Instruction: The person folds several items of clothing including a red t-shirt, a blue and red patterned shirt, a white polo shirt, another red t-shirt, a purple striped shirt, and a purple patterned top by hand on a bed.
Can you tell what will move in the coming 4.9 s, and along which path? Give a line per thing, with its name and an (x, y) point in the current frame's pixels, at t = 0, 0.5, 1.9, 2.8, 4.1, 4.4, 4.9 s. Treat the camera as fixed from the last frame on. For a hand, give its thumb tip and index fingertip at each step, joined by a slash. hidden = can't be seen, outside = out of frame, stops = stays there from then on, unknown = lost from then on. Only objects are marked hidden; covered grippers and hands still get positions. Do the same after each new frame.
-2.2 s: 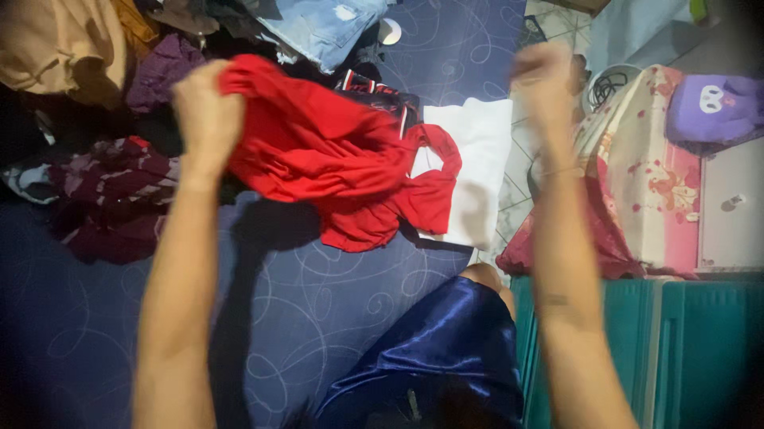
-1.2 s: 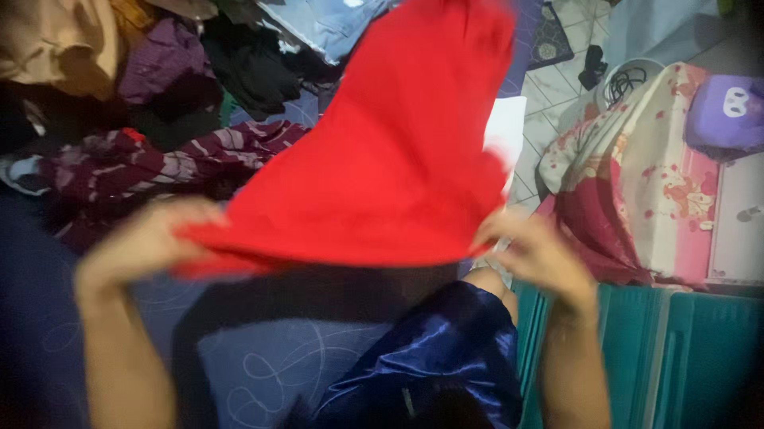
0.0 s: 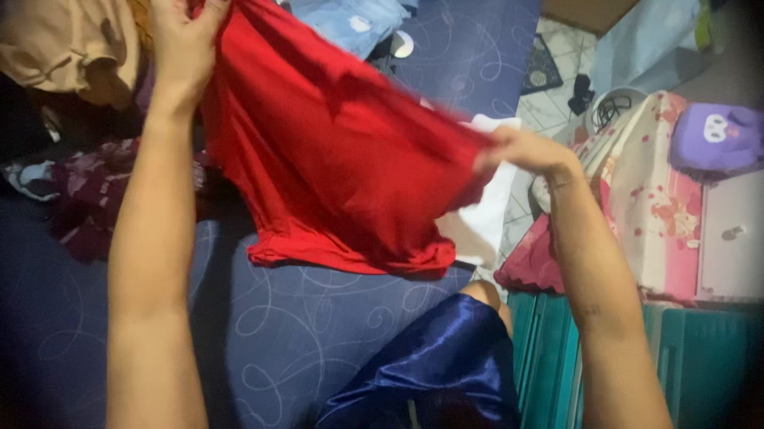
red t-shirt: (340, 155) (406, 62) (356, 199) (344, 197) (361, 192) (369, 198) (372, 196)
left hand: outside/(230, 4) (58, 69)/(52, 65) (400, 271)/(396, 227) (258, 214)/(250, 201) (295, 194)/(288, 183) (345, 248)/(338, 222) (313, 240)/(274, 225)
right hand: (483, 163)/(490, 160) (650, 120)/(652, 84) (528, 118)/(519, 116) (353, 193)/(353, 169) (330, 200)/(327, 172) (401, 164)/(404, 151) (436, 210)/(468, 192)

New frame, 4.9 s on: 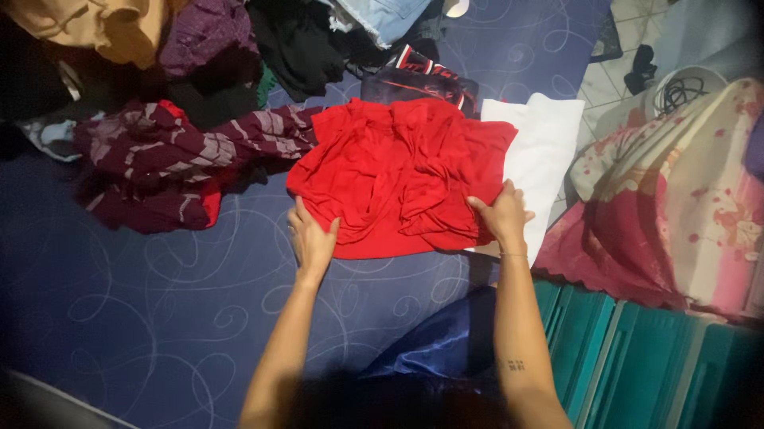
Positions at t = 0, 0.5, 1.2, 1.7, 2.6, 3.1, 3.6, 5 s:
red t-shirt: (403, 176) (372, 171) (366, 141) (363, 173) (355, 169) (363, 175) (333, 191) (268, 210)
maroon striped shirt: (173, 161) (173, 161) (173, 161) (173, 161) (173, 161) (173, 161) (171, 130) (421, 218)
left hand: (336, 216)/(297, 196) (324, 215)/(324, 209) (353, 113)/(365, 107) (355, 218)/(346, 195) (377, 194)/(369, 158) (361, 220)/(372, 178) (204, 64)/(204, 63) (391, 152)/(399, 141)
right hand: (470, 200)/(508, 184) (344, 225)/(352, 190) (417, 163)/(398, 168) (416, 230)/(430, 186) (373, 175)/(386, 143) (407, 190)/(428, 183) (375, 197)/(384, 175) (422, 199)/(413, 178)

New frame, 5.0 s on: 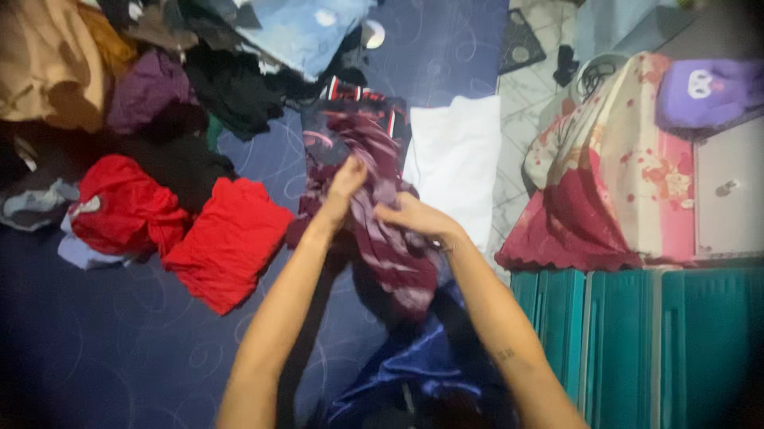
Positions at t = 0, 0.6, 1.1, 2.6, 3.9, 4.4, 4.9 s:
maroon striped shirt: (376, 214) (415, 164) (424, 43) (377, 209) (365, 200) (375, 197) (379, 190)
left hand: (349, 165)/(356, 155) (335, 79)/(332, 41) unknown
right hand: (379, 200)/(370, 184) (532, 104)/(512, 92) (616, 81)/(616, 67) (430, 136)/(435, 107) (431, 189)/(441, 185) (404, 241)/(421, 232) (354, 278)/(359, 249)

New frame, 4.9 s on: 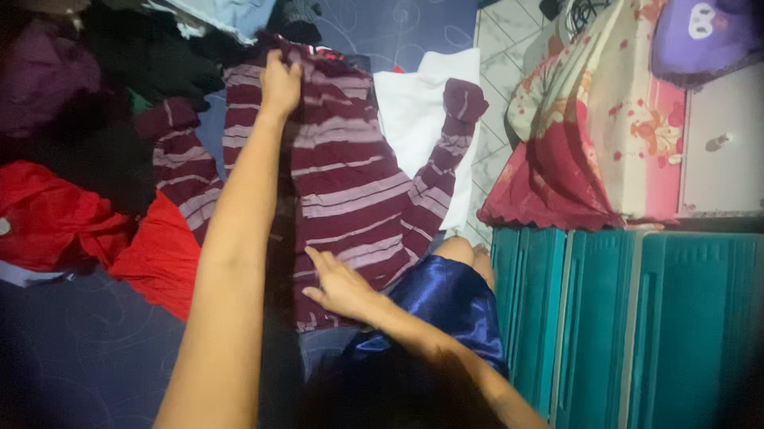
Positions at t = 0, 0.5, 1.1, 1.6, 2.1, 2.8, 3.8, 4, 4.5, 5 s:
maroon striped shirt: (328, 191) (295, 185) (244, 191) (229, 195) (250, 204) (271, 222) (252, 145) (246, 144) (214, 124) (181, 150)
left hand: (300, 63)/(286, 60) (369, 292)/(368, 272) (322, 281)/(321, 282) (182, 145)/(172, 147) (317, 189)/(308, 159) (254, 298)/(270, 284) (320, 180)/(306, 145) (320, 187)/(316, 155) (225, 146)/(197, 134) (248, 140)/(229, 122)
right hand: (320, 281)/(323, 247) (439, 133)/(458, 123) (313, 126)/(330, 84) (314, 169)/(311, 162) (355, 248)/(329, 226) (368, 278)/(357, 272) (373, 157)/(389, 150) (360, 156)/(363, 145) (237, 186)/(242, 153) (289, 128)/(291, 124)

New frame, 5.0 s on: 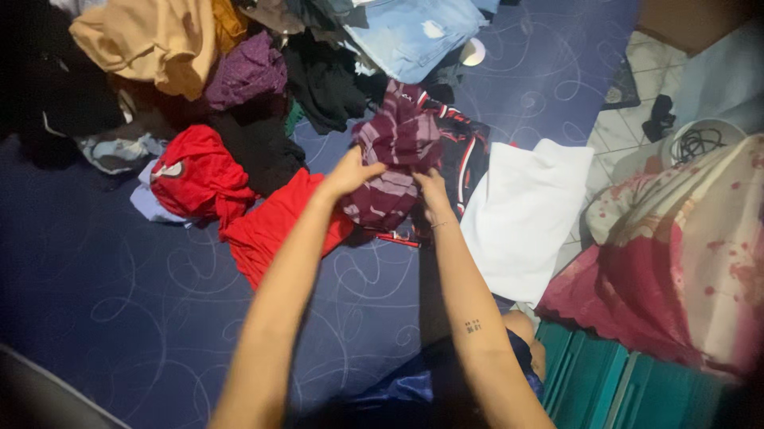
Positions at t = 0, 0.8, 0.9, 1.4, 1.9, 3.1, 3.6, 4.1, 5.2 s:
maroon striped shirt: (392, 161) (294, 230) (297, 238) (299, 236) (244, 229) stops
purple dotted shirt: (247, 72) (247, 72) (247, 72) (332, 95) (446, 155) (509, 162) (473, 198) (434, 239) (428, 241)
left hand: (381, 166)/(369, 147) (286, 214)/(271, 198) (279, 207)/(272, 194) (305, 103)/(304, 84) (304, 93)/(309, 85) (377, 97)/(377, 96) (289, 186)/(331, 163) (346, 278)/(342, 260) (313, 247)/(281, 246)
right hand: (411, 169)/(411, 166) (300, 221)/(294, 203) (301, 228)/(303, 199) (316, 215)/(320, 191) (630, 199)/(628, 192) (667, 144)/(654, 118) (586, 342)/(553, 302) (472, 334)/(475, 311) (450, 157)/(472, 136)

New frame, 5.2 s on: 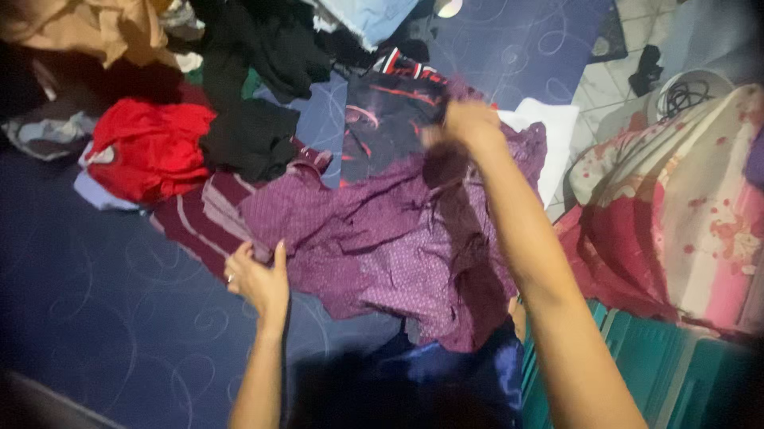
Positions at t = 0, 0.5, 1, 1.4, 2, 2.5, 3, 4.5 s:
purple dotted shirt: (406, 232) (409, 209) (445, 189) (452, 184) (456, 163) (459, 164) (441, 196) (419, 191)
left hand: (282, 245)/(247, 245) (217, 171)/(198, 158) (338, 97)/(308, 75) (367, 299)/(382, 256) (317, 158)/(310, 140) (354, 212)/(373, 200) (382, 271)/(383, 247) (369, 295)/(385, 273)
right hand: (430, 137)/(455, 111) (606, 89)/(619, 93) (570, 132)/(610, 111) (557, 232)/(559, 228) (557, 216)/(578, 202) (497, 215)/(503, 206) (497, 232)/(521, 199) (517, 231)/(513, 240)

